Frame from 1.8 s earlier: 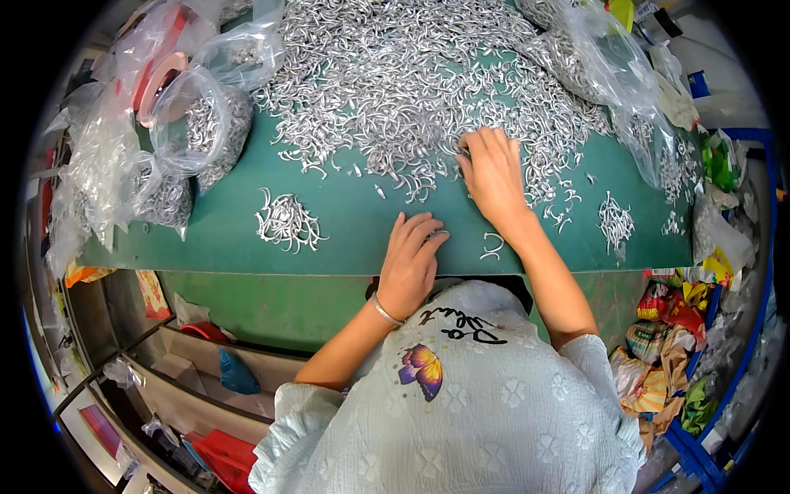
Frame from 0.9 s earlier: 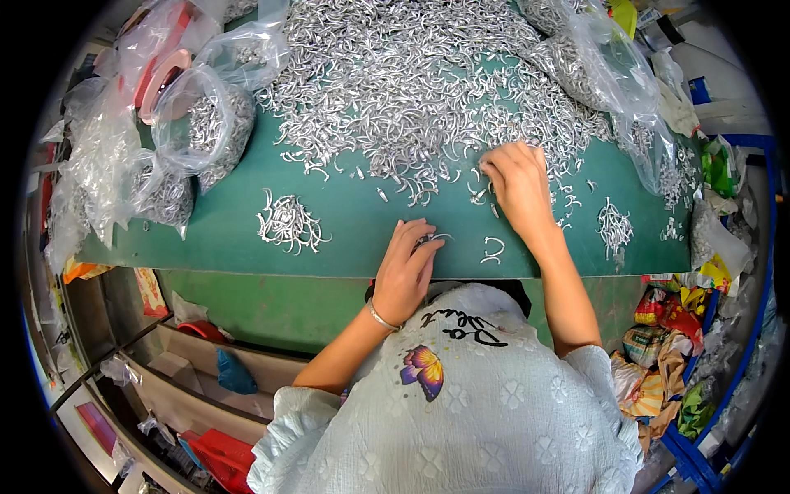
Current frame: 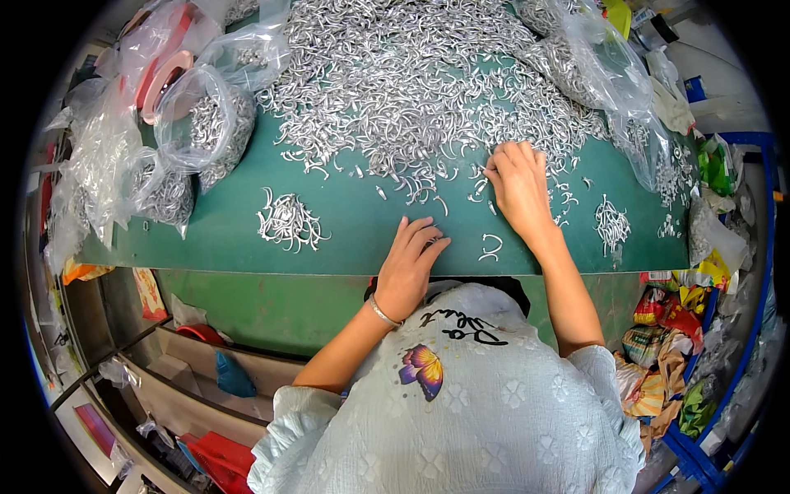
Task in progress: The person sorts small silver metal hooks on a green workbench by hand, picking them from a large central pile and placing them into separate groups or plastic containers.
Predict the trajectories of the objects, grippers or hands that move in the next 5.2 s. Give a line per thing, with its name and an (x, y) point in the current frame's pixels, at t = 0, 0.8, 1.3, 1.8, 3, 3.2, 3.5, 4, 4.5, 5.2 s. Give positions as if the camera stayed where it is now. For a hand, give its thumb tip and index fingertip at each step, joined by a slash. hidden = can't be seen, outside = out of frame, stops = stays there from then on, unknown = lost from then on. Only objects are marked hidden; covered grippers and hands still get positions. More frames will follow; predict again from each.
pair of silver metal hooks: (491, 247) (491, 247) (491, 247) hidden (493, 245) (523, 245) (599, 237) (605, 238) hidden hidden
left hand: (428, 256)/(446, 240) (433, 254)/(442, 225) (433, 255)/(443, 237) (416, 250)/(423, 232) (439, 257)/(454, 241) (427, 256)/(441, 242) stops
right hand: (489, 168)/(492, 164) (476, 215)/(479, 210) (496, 164)/(504, 162) (457, 223)/(461, 215) (481, 259)/(490, 237) (501, 256)/(516, 241) (576, 234)/(590, 233) (582, 234)/(594, 234) (594, 224)/(599, 224) (572, 217)/(577, 220)

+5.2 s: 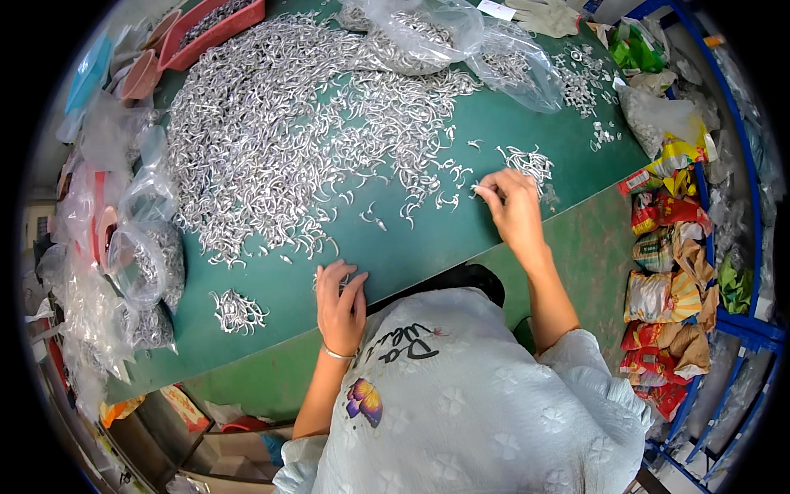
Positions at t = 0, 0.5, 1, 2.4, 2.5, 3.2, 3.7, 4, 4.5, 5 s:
small bunch of silver hooks: (356, 274) (356, 274) (356, 274) (356, 274) (356, 274) (356, 274) (356, 274) (353, 277) (304, 297) hidden
left hand: (356, 286)/(362, 275) (378, 285)/(371, 263) (370, 278)/(375, 271) (373, 280)/(377, 272) (373, 280)/(376, 272) (368, 279)/(370, 268) (321, 298)/(311, 279) (367, 325)/(378, 319) (355, 308)/(370, 299) (335, 328)/(335, 316)
right hand: (480, 185)/(487, 185) (397, 263)/(393, 255) (517, 163)/(519, 161) (508, 188)/(512, 177) (507, 187)/(511, 177) (437, 222)/(440, 221) (405, 268)/(400, 243) (376, 294)/(358, 259) (320, 314)/(298, 289) (304, 264)/(284, 250)

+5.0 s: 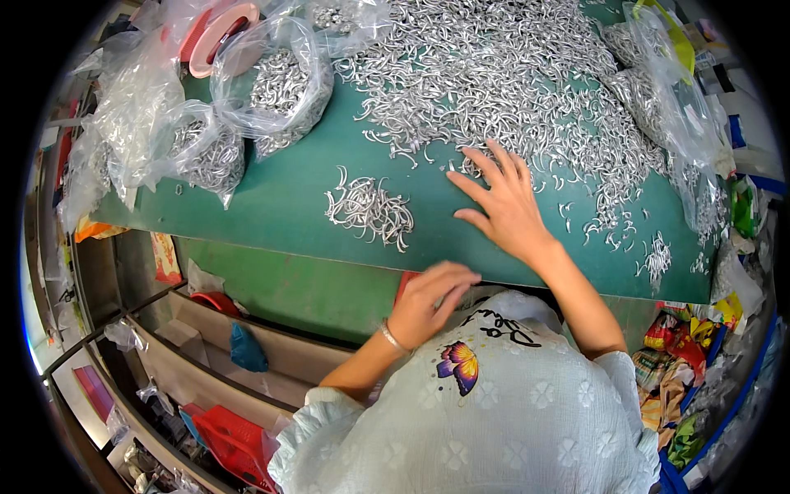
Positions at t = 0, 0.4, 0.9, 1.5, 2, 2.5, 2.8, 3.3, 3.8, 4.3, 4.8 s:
handful of silver hooks: hidden hidden (505, 171) (527, 207) (536, 208) hidden hidden hidden hidden hidden hidden
left hand: (463, 286)/(473, 275) (462, 172)/(451, 125) (483, 205)/(493, 164) (505, 218)/(530, 187) (490, 156)/(500, 141) (504, 172)/(520, 142) (514, 248)/(534, 227) (486, 232)/(500, 213) (511, 255)/(516, 225) (523, 266)/(530, 242) (505, 274)/(518, 257)
right hand: (467, 206)/(462, 181) (573, 186)/(569, 177) (526, 209)/(521, 193) (528, 229)/(536, 193) (572, 203)/(581, 180) (607, 182)/(610, 175) (569, 218)/(575, 201) (529, 227)/(536, 213) (532, 243)/(536, 231) (537, 223)/(540, 211) (531, 225)/(537, 216)

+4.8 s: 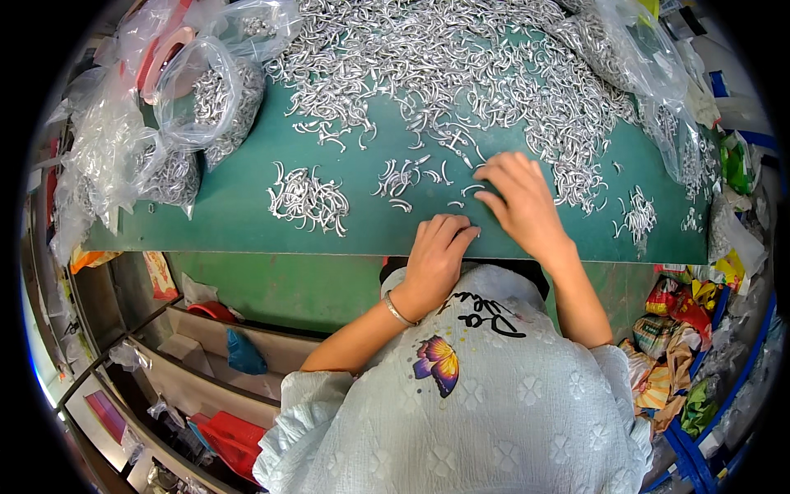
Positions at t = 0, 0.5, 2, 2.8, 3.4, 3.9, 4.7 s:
left hand: (461, 248)/(473, 228) (461, 247)/(475, 226) (465, 243)/(476, 231) (471, 248)/(483, 236) (477, 245)/(490, 233) (476, 251)/(489, 228) (479, 246)/(486, 237)
right hand: (483, 192)/(486, 181) (474, 170)/(477, 154) (580, 174)/(589, 148) (468, 196)/(469, 186) (462, 130)/(467, 122) (482, 200)/(479, 186) (510, 206)/(503, 193)

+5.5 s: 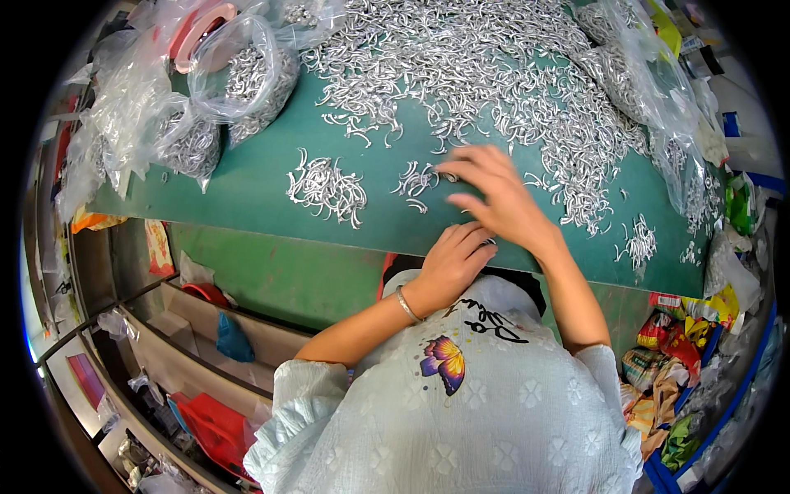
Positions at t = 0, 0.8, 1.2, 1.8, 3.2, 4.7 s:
small bunch of silver hooks: (489, 243) (476, 245) (461, 240) (479, 226) (455, 227) (462, 232)
left hand: (484, 261)/(491, 247) (475, 262)/(482, 251) (466, 252)/(469, 242) (475, 239)/(473, 218) (455, 241)/(453, 215) (445, 240)/(451, 225)
right hand: (459, 193)/(454, 176) (479, 197)/(479, 188) (491, 194)/(494, 185) (490, 229)/(494, 214) (480, 245)/(477, 238) (473, 217)/(465, 197)

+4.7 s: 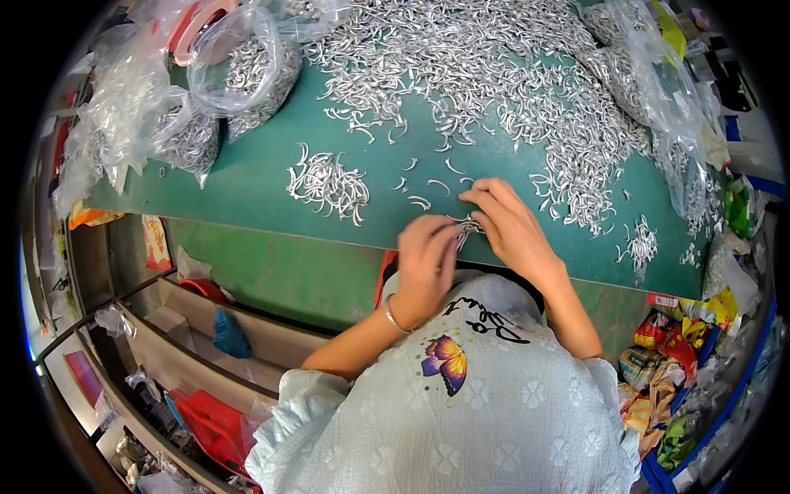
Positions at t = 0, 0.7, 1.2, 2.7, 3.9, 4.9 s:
small bunch of silver hooks: (465, 230) (465, 232) (465, 232) (508, 239) (638, 244) hidden
left hand: (447, 238)/(454, 223) (398, 189)/(396, 180) (457, 250)/(458, 221) (475, 226)/(495, 212) (540, 197)/(563, 187) (506, 124)/(527, 116)
right hand: (476, 216)/(469, 195) (455, 194)/(456, 184) (498, 229)/(498, 211) (496, 246)/(507, 240) (628, 233)/(641, 237) (514, 198)/(539, 161)

